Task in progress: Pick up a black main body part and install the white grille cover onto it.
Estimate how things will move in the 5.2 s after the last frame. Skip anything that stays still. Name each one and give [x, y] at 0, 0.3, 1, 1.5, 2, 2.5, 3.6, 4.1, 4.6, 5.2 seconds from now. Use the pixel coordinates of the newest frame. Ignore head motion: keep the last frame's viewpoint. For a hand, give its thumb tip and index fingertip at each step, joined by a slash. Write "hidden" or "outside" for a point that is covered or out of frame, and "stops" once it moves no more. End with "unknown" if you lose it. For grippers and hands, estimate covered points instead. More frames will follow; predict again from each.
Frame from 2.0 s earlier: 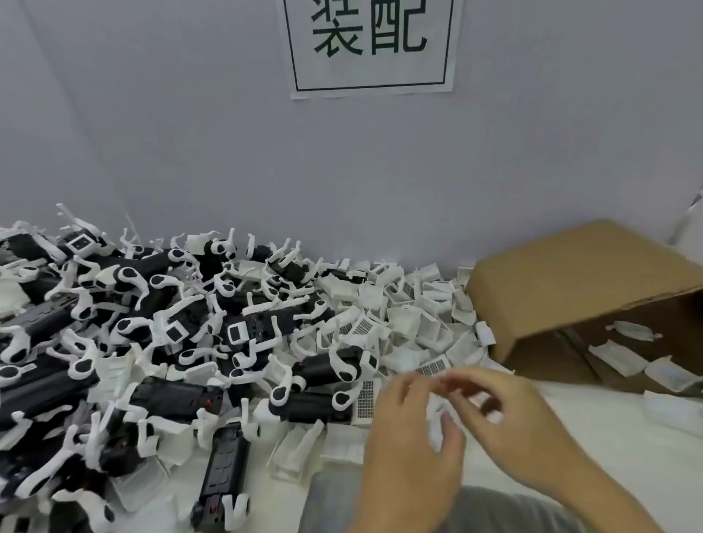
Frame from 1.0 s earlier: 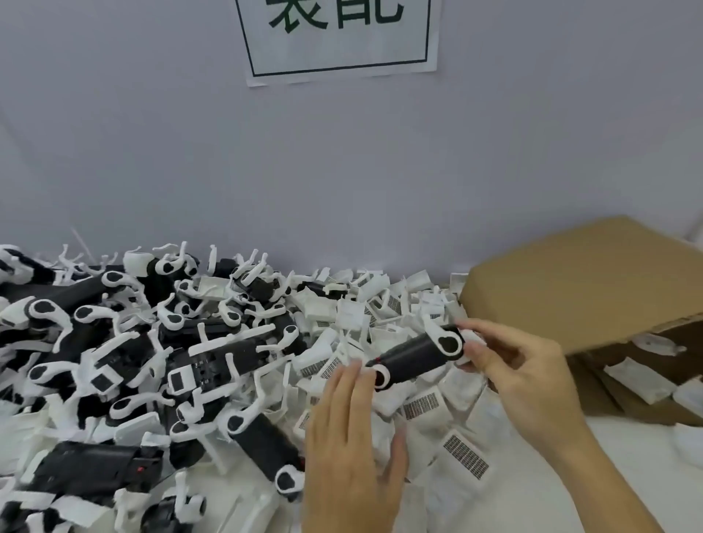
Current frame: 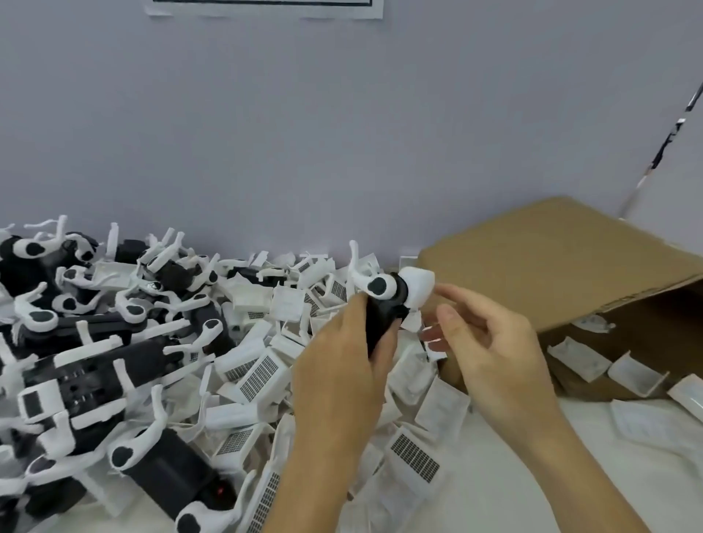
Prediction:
black robot dog body with white legs: [381, 313] [373, 308] [383, 338] [389, 334] [402, 330] [368, 304] [397, 318] [441, 337] [445, 328] [333, 327]
white grille cover: [443, 409] [443, 409] [447, 374] [430, 333] [433, 349] [445, 367] hidden [455, 437] stops
left hand: [397, 317]/[378, 316] [390, 303]/[382, 311] [378, 311]/[395, 319] [378, 312]/[393, 304] [399, 316]/[412, 296] [360, 299]/[362, 276] [396, 312]/[398, 298] [414, 357]/[447, 335] [419, 347]/[447, 323] [321, 285]/[348, 294]
right hand: [436, 306]/[421, 285] [466, 383]/[494, 424] [461, 369]/[436, 356] [455, 334]/[435, 318] [433, 341]/[416, 310] [409, 362]/[419, 344] [382, 363]/[408, 315] [414, 341]/[456, 288] [422, 349]/[463, 284] [405, 366]/[393, 378]

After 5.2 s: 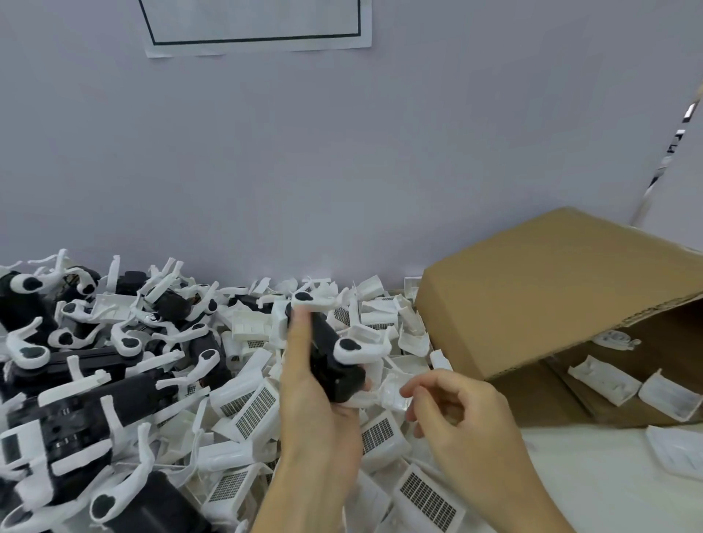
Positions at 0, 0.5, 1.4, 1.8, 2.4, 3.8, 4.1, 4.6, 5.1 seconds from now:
black robot dog body with white legs: [327, 354] [360, 335] [387, 349] [384, 347] [386, 349] [340, 346] [336, 343] [352, 326] [361, 332]
white grille cover: [470, 476] [470, 476] [470, 476] [470, 476] [470, 476] [470, 476] [470, 476] [473, 463] [455, 404]
left hand: [316, 309]/[346, 318] [348, 333]/[374, 314] [373, 345]/[399, 319] [371, 343]/[397, 320] [375, 343]/[404, 323] [335, 324]/[357, 312] [348, 318]/[359, 321] [349, 313]/[353, 309] [382, 329]/[365, 311]
right hand: [412, 394]/[398, 408] [393, 389]/[391, 347] [388, 386]/[393, 355] [400, 402]/[385, 365] [386, 389]/[386, 360] [437, 401]/[417, 364] [444, 426]/[440, 427] [455, 490]/[453, 459] [462, 396]/[414, 382]

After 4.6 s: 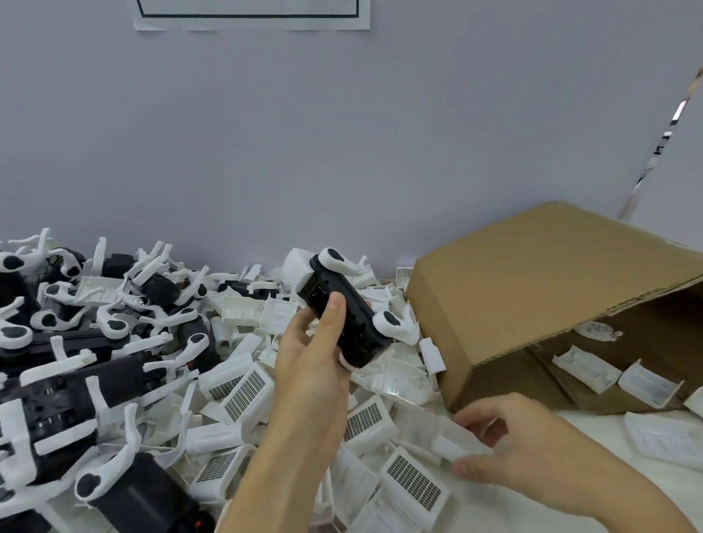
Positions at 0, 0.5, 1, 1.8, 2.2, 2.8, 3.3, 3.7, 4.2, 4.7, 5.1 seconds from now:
black robot dog body with white legs: [343, 311] [352, 316] [351, 318] [403, 333] [413, 333] [418, 344] [404, 339] [403, 340] [400, 336] [398, 329] [401, 334]
white grille cover: [459, 444] [443, 387] [452, 365] [429, 341] [427, 344] [418, 346] [404, 342] [403, 342] [399, 337] [398, 330] [400, 336]
left hand: [341, 297]/[344, 294] [373, 312]/[357, 296] [375, 309]/[365, 301] [402, 325]/[424, 291] [419, 324]/[439, 291] [422, 318]/[439, 314] [388, 303]/[423, 337] [388, 305]/[420, 348] [389, 313]/[418, 327] [392, 328]/[413, 312] [400, 306]/[416, 314]
right hand: [440, 471]/[439, 441] [450, 380]/[403, 366] [419, 369]/[422, 358] [419, 352]/[430, 305] [414, 345]/[427, 301] [428, 313]/[392, 334] [418, 312]/[375, 320] [415, 310]/[376, 327] [413, 319]/[380, 318] [401, 320]/[379, 312] [420, 308]/[381, 318]

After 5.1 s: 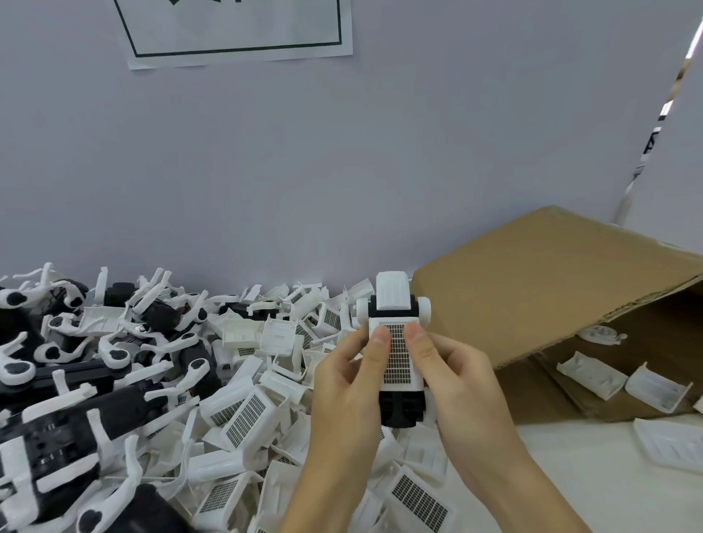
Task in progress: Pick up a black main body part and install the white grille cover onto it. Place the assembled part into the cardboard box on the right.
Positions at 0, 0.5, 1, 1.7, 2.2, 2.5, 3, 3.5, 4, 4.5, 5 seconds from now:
black robot dog body with white legs: [397, 352] [361, 323] [405, 305] [371, 331] [379, 336] [386, 340] [384, 331] [345, 317] [360, 311] [582, 177] [622, 196]
white grille cover: [395, 354] [362, 321] [407, 297] [376, 318] hidden hidden hidden [352, 310] [375, 308] hidden hidden
left hand: [394, 324]/[411, 330] [343, 312]/[375, 305] [294, 328]/[317, 323] [320, 308]/[318, 282] [344, 316]/[355, 291] [351, 321]/[367, 292] [373, 333]/[361, 304] [356, 319]/[371, 324] [348, 318]/[358, 305] [314, 331]/[342, 315] [309, 333]/[335, 319]
right hand: [413, 325]/[377, 336] [361, 348]/[384, 310] [420, 324]/[410, 320] [382, 358]/[383, 325] [395, 370]/[373, 341] [391, 357]/[361, 352] [396, 347]/[361, 348] [358, 357]/[369, 299] [357, 353]/[362, 321] [564, 195]/[562, 185] [616, 185]/[611, 176]

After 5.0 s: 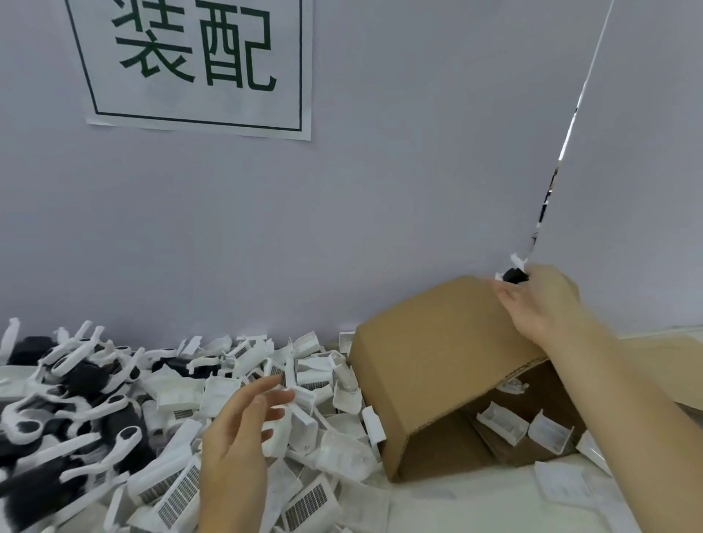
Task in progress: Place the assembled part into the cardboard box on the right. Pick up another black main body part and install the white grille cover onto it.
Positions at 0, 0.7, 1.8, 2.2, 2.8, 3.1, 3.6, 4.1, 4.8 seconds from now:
black robot dog body with white legs: [124, 433] [97, 436] [143, 401] [348, 375] [280, 407] [256, 403] [273, 399] [272, 391] [325, 413]
left hand: [258, 396]/[285, 382] [127, 427]/[121, 400] [119, 384]/[123, 361] [329, 394]/[330, 371] [271, 378]/[297, 387] [241, 376]/[266, 378] [264, 376]/[285, 376] [287, 390]/[277, 371] [322, 432]/[337, 398]
right hand: [512, 270]/[509, 260] [297, 469]/[275, 480] [297, 452]/[273, 461] [357, 368]/[312, 367] [277, 432]/[273, 404] [243, 458]/[266, 397] [254, 460]/[284, 407] [276, 433]/[293, 380] [299, 410]/[328, 366]

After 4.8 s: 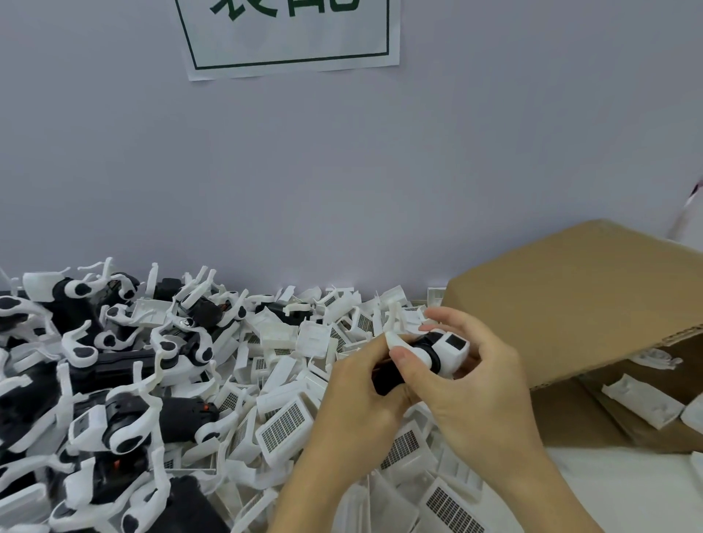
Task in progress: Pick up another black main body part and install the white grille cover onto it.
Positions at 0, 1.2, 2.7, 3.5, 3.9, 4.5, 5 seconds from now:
black robot dog body with white legs: [417, 359] [317, 347] [403, 346] [320, 349] [339, 340] stops
left hand: [414, 378]/[431, 346] [345, 320]/[351, 332] [415, 377]/[433, 339] [309, 317]/[345, 322] [336, 316]/[352, 319] stops
right hand: [391, 352]/[420, 311] [360, 376]/[345, 363] [374, 352]/[409, 308] [354, 392]/[346, 365] [354, 373]/[347, 353] [361, 388]/[345, 357] [348, 369]/[347, 348]

